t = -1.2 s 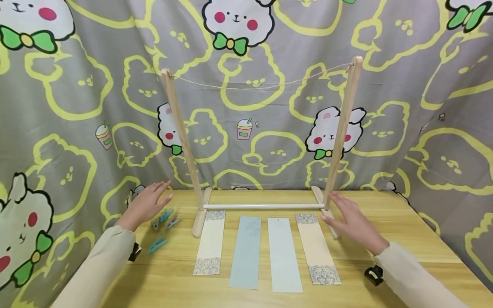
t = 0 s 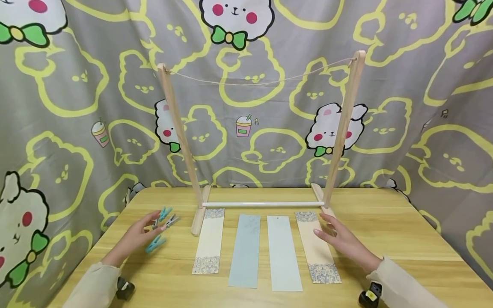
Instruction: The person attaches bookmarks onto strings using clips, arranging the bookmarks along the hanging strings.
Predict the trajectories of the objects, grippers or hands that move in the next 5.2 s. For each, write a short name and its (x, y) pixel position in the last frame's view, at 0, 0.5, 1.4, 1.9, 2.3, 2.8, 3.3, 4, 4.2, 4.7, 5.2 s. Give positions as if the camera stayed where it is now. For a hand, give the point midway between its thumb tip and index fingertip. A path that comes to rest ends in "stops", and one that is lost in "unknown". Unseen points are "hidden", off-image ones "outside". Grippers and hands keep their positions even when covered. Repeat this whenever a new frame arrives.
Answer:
peach bookmark with patterned ends: (317, 246) (317, 246) (312, 244) (313, 243) (314, 238) (312, 224) (305, 205) (303, 178) (303, 171) (302, 153) (306, 139)
teal clothespin: (156, 245) (156, 245) (158, 240) (159, 239) (158, 239) (158, 236) (173, 211) (218, 177) (224, 161) (239, 135) (253, 117)
left hand: (161, 219) (159, 229) (161, 240) (162, 241) (163, 241) (163, 232) (176, 204) (221, 169) (227, 155) (243, 126) (258, 108)
right hand: (320, 223) (316, 232) (311, 236) (315, 232) (317, 225) (318, 214) (314, 199) (313, 174) (313, 166) (312, 149) (316, 136)

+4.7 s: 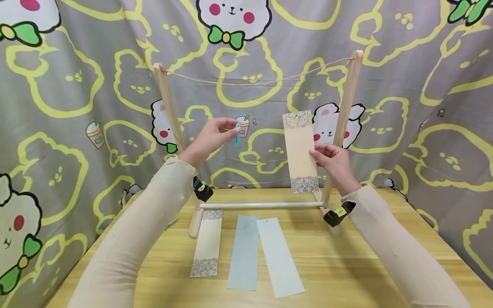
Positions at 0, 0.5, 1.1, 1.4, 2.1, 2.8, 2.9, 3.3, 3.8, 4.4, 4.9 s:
peach bookmark with patterned ends: (301, 152) (304, 139) (304, 126) (303, 123) (301, 117) stops
teal clothespin: (237, 134) (251, 117) (266, 89) (271, 75) (277, 59) (293, 54) (294, 55) (298, 58) (300, 64) stops
left hand: (241, 126) (256, 107) (272, 76) (277, 64) (281, 43) (295, 40) (297, 40) (300, 43) (302, 50) stops
right hand: (311, 149) (315, 136) (316, 123) (315, 120) (313, 114) stops

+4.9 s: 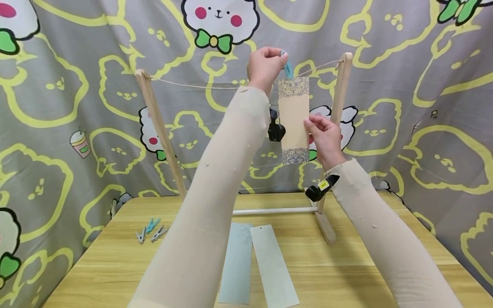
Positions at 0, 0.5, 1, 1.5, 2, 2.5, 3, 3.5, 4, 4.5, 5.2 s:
peach bookmark with patterned ends: (294, 121) (293, 120) (290, 120) (289, 122) (289, 123) (288, 130) stops
teal clothespin: (287, 67) (288, 69) (290, 74) (289, 78) (289, 79) (289, 86) stops
left hand: (288, 52) (288, 56) (291, 61) (291, 64) (290, 66) (277, 57) (251, 78) (220, 144) (184, 182) (163, 208) (146, 230)
right hand: (307, 118) (305, 117) (302, 117) (301, 119) (300, 120) (298, 126) (299, 131) (303, 143) (301, 166) (293, 198) (281, 237)

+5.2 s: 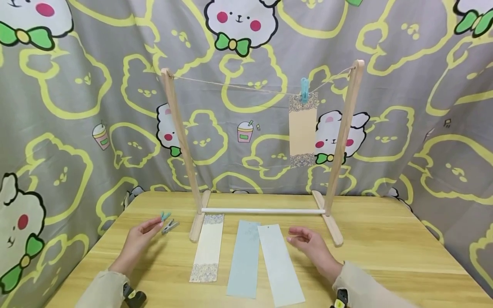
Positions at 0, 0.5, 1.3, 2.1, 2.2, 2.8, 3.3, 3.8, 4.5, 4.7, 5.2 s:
pale mint-white bookmark: (280, 264) (280, 264) (282, 264) (291, 263) (290, 263) (285, 262) (284, 262) (285, 261) (288, 250) (286, 245) (279, 228)
gray clothespin: (169, 227) (169, 227) (169, 227) (169, 227) (169, 227) (169, 227) (169, 227) (174, 224) (175, 224) (175, 223) (175, 215)
left hand: (160, 223) (163, 223) (167, 222) (170, 224) (170, 224) (170, 224) (171, 224) (173, 222) (177, 224) (178, 224) (172, 217)
right hand: (290, 236) (283, 247) (282, 257) (289, 260) (290, 260) (289, 261) (291, 263) (290, 261) (294, 243) (293, 238) (286, 223)

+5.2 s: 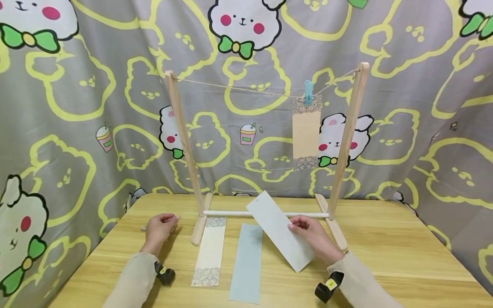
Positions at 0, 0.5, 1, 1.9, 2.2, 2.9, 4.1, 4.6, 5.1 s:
pale mint-white bookmark: (282, 231) (277, 210) (273, 189) (270, 164) (271, 158) (273, 143) (273, 134) stops
gray clothespin: (177, 217) (178, 208) (198, 183) (228, 133) (237, 116) (252, 90) (267, 85) (271, 92) (271, 94)
left hand: (174, 219) (182, 195) (202, 171) (230, 120) (241, 104) (256, 73) (270, 66) (276, 73) (277, 76)
right hand: (289, 226) (287, 208) (283, 190) (281, 166) (282, 161) (285, 146) (284, 137) stops

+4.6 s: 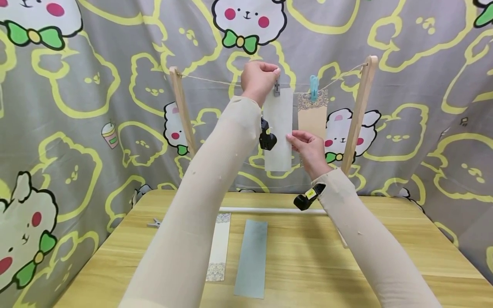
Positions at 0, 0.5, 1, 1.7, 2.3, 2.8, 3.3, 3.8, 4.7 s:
left hand: (281, 68) (282, 72) (282, 79) (263, 69) (228, 113) (198, 156) (173, 187) (156, 207) (145, 222)
right hand: (288, 134) (289, 134) (290, 136) (290, 143) (294, 168) (289, 200) (280, 223) (268, 235) (262, 247)

